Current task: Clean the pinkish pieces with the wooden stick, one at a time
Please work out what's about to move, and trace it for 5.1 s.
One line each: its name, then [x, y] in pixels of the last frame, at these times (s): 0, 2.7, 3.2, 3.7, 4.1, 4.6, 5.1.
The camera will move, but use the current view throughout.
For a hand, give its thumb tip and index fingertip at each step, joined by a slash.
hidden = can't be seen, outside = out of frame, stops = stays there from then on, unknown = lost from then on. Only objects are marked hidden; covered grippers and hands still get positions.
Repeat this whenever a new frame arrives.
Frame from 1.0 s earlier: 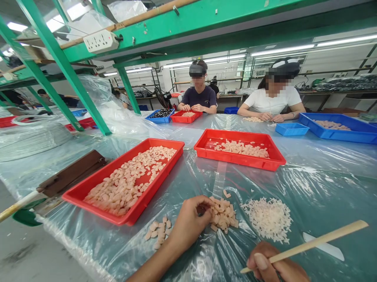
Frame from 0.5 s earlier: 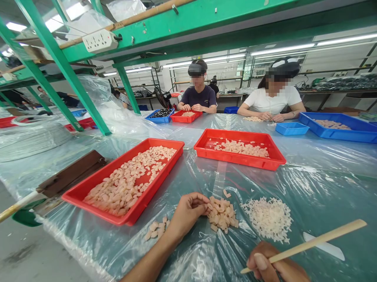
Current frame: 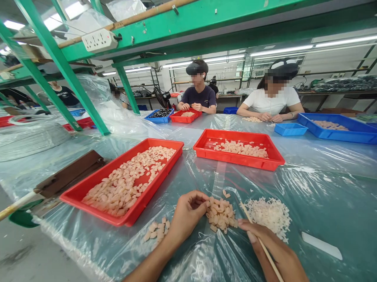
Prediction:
wooden stick: [264, 248] hidden hidden [269, 246] [261, 243] [252, 245] [247, 244]
left hand: [215, 203]/[211, 204] [239, 235]/[238, 233] [240, 237]/[240, 236] [235, 225]/[231, 227] [216, 211]/[219, 206] [210, 209]/[215, 203] [208, 209]/[215, 209]

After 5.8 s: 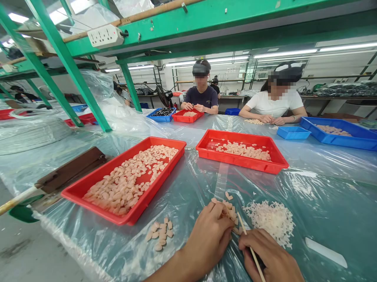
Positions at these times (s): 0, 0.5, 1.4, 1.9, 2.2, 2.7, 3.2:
wooden stick: [253, 252] [258, 254] [273, 251] [269, 254] stops
left hand: [228, 227]/[236, 233] [228, 228]/[239, 230] [249, 240]/[243, 231] [248, 239]/[241, 234] [251, 240]/[243, 236] [249, 243]/[241, 235] [223, 218]/[232, 218]
right hand: [249, 247]/[244, 255] [247, 249]/[245, 253] [244, 237]/[246, 239] [243, 240]/[250, 243] [243, 240]/[248, 243] [244, 240]/[250, 240] [244, 226]/[251, 231]

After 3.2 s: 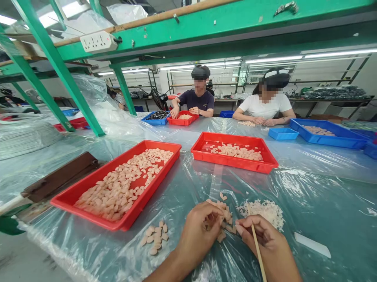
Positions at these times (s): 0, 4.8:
wooden stick: [259, 252] [237, 255]
right hand: [237, 225]/[244, 230] [230, 272]/[228, 264]

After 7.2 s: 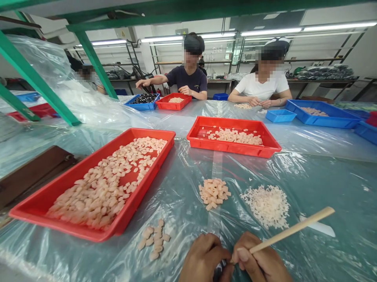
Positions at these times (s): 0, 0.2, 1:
left hand: [228, 263]/[232, 262] [227, 262]/[233, 263] [231, 248]/[227, 239]

